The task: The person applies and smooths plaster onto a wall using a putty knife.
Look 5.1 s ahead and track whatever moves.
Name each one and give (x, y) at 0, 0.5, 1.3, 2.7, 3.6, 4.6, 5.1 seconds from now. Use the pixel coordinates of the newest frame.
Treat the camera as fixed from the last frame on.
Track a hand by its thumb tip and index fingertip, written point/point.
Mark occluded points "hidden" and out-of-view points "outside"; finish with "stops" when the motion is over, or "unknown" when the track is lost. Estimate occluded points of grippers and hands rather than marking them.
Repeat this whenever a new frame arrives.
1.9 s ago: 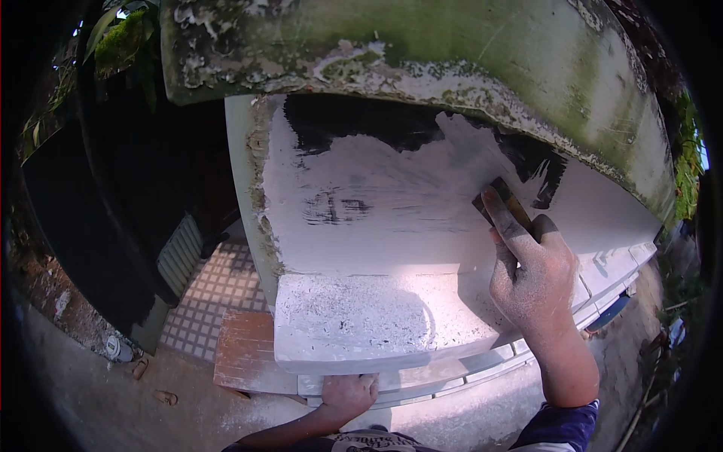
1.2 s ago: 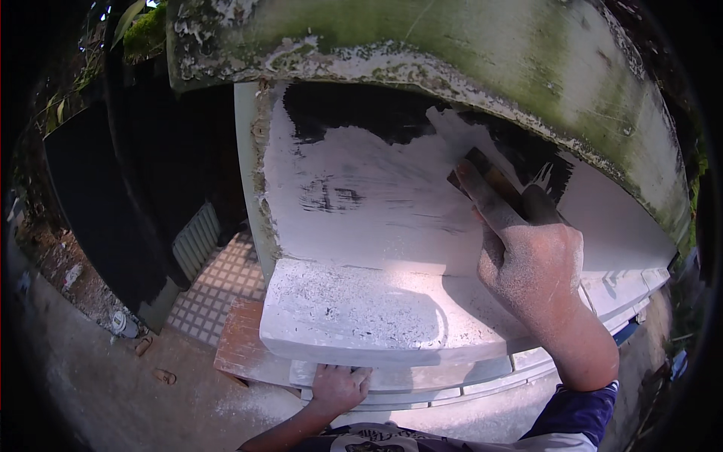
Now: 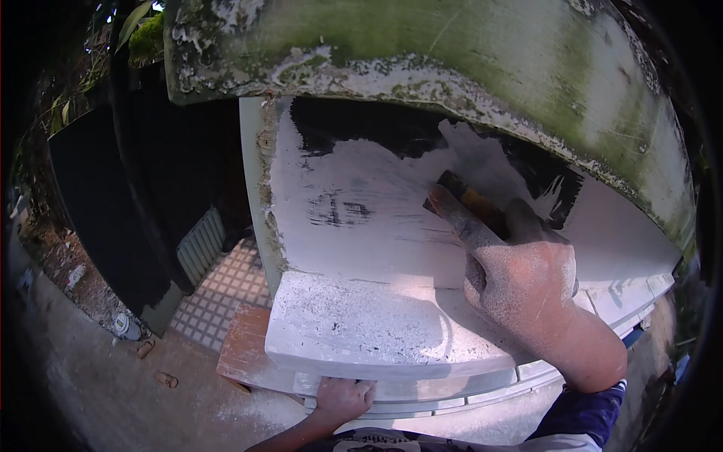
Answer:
rusty putty knife with black and yellow handle: (486, 215) (485, 225) (496, 227) (474, 228) (528, 239) (487, 209) (480, 210)
right hand: (487, 282)/(459, 242) (482, 286)/(448, 239) (489, 287)/(468, 252) (468, 286)/(455, 253) (515, 275)/(500, 248) (474, 234)/(458, 181) (482, 246)/(484, 207)

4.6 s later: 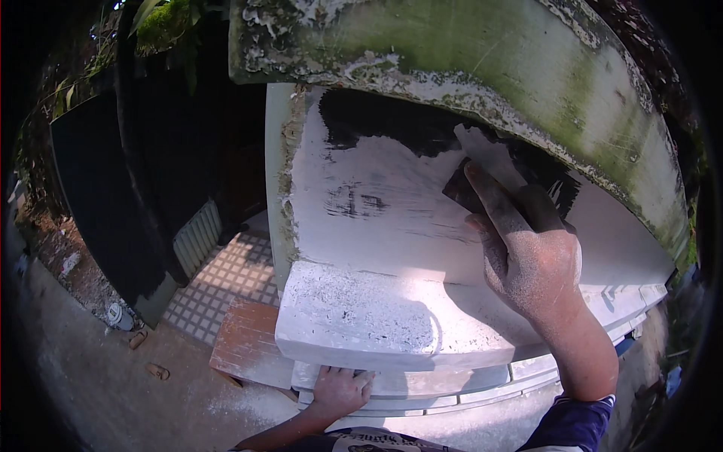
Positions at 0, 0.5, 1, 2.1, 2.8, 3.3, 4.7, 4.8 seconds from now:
rusty putty knife with black and yellow handle: (488, 208) (482, 209) (517, 201) (503, 183) (500, 180) (486, 185) (455, 167) (459, 180)
right hand: (475, 231)/(463, 181) (483, 244)/(485, 206) (495, 255)/(488, 196) (478, 249)/(489, 249) (470, 238)/(482, 232) (464, 248)/(472, 246) (449, 237)/(453, 233) (442, 242)/(446, 236)

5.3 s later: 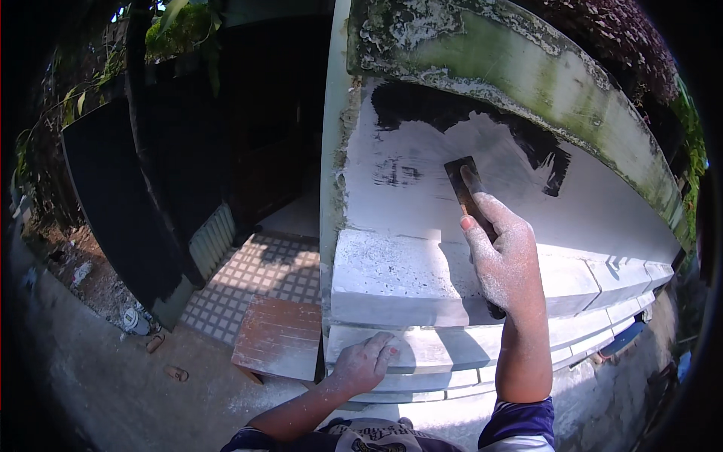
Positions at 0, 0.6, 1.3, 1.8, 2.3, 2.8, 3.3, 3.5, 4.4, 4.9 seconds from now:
rusty putty knife with black and yellow handle: (473, 210) (446, 265) (409, 320) (422, 366) (335, 356) (349, 189) (369, 166) (379, 160) (403, 158) (399, 160)
small folded gray sandpaper: (390, 344) (380, 320) hidden hidden (438, 352) (445, 338) (440, 341) (439, 342) hidden hidden
left hand: (389, 350)/(388, 338) (408, 356)/(381, 307) (396, 362)/(380, 305) (406, 384)/(408, 326) (349, 367)/(328, 319) (316, 222)/(355, 167) (354, 198)/(373, 153) (360, 198)/(382, 153) (378, 201)/(399, 155) (387, 199)/(402, 153)
right hand: (467, 223)/(469, 200) (437, 273)/(456, 225) (415, 339)/(419, 315) (407, 356)/(404, 345) (444, 354)/(435, 349) (451, 341)/(446, 336) (444, 345)/(441, 338) stops

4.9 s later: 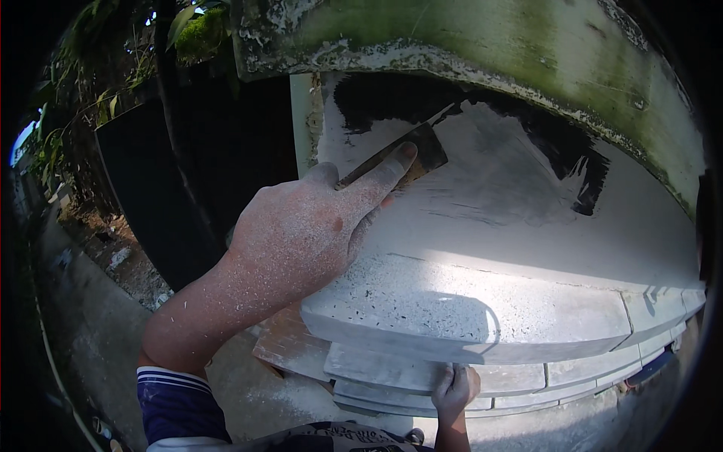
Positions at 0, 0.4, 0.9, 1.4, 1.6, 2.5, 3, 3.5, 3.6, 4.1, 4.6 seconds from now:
rusty putty knife with black and yellow handle: (390, 166) (402, 158) (453, 131) (452, 133) (436, 139) (387, 186) (384, 180) (399, 169) (412, 161) (401, 169) (397, 170)
left hand: (375, 211)/(395, 157) (387, 199)/(407, 144) (414, 178)/(433, 122) (415, 182)/(432, 124) (413, 182)/(429, 125) (373, 229)/(393, 177) (375, 221)/(396, 165) (380, 215)/(405, 155) (385, 211)/(412, 153) stops

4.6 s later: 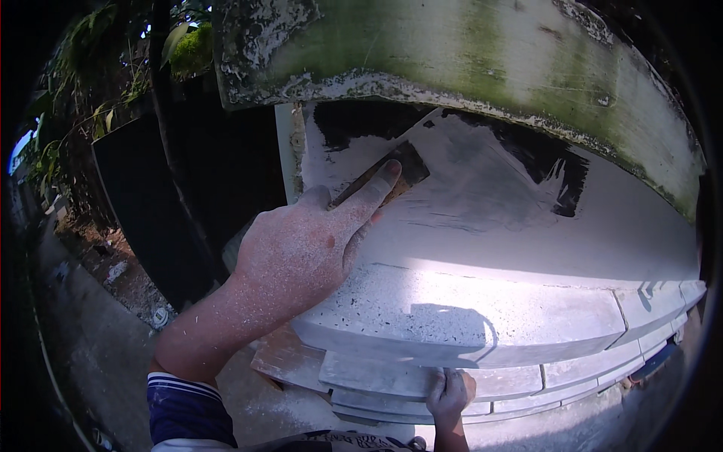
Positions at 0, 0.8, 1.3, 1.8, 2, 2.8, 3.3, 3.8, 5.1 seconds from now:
rusty putty knife with black and yellow handle: (378, 183) (427, 144) (429, 151) (436, 164) (438, 158) (446, 160) (433, 168) (413, 167) (454, 149)
left hand: (369, 221)/(388, 165) (406, 196)/(427, 134) (408, 199)/(420, 148) (416, 209)/(418, 162) (409, 216)/(405, 174) (423, 208)/(432, 154) (403, 213)/(410, 169) (400, 206)/(384, 189) (422, 192)/(436, 134)

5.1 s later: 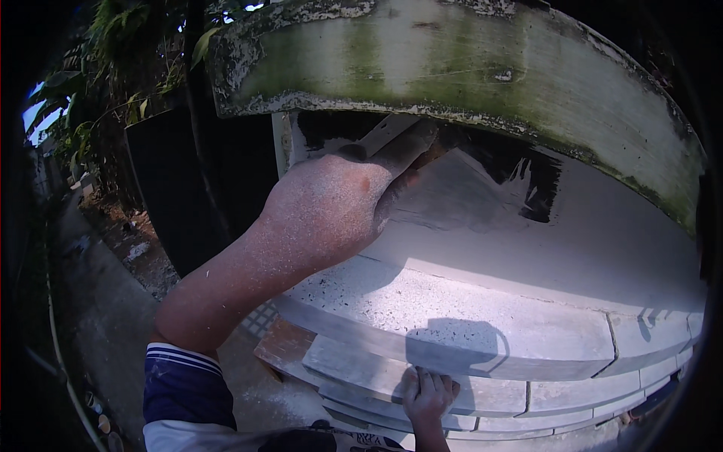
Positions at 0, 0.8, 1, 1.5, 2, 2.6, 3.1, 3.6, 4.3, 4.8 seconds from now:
rusty putty knife with black and yellow handle: (425, 151) (412, 149) (381, 169) (400, 148) (396, 149) (394, 145) (407, 145) (402, 140) (367, 158) (444, 159)
left hand: (393, 190)/(409, 138) (376, 186)/(394, 139) (356, 199)/(371, 154) (376, 185)/(387, 130) (371, 188)/(385, 133) (373, 182)/(387, 129) (368, 180)/(384, 133) (356, 161)/(391, 128) (342, 190)/(373, 147) (403, 199)/(438, 143)

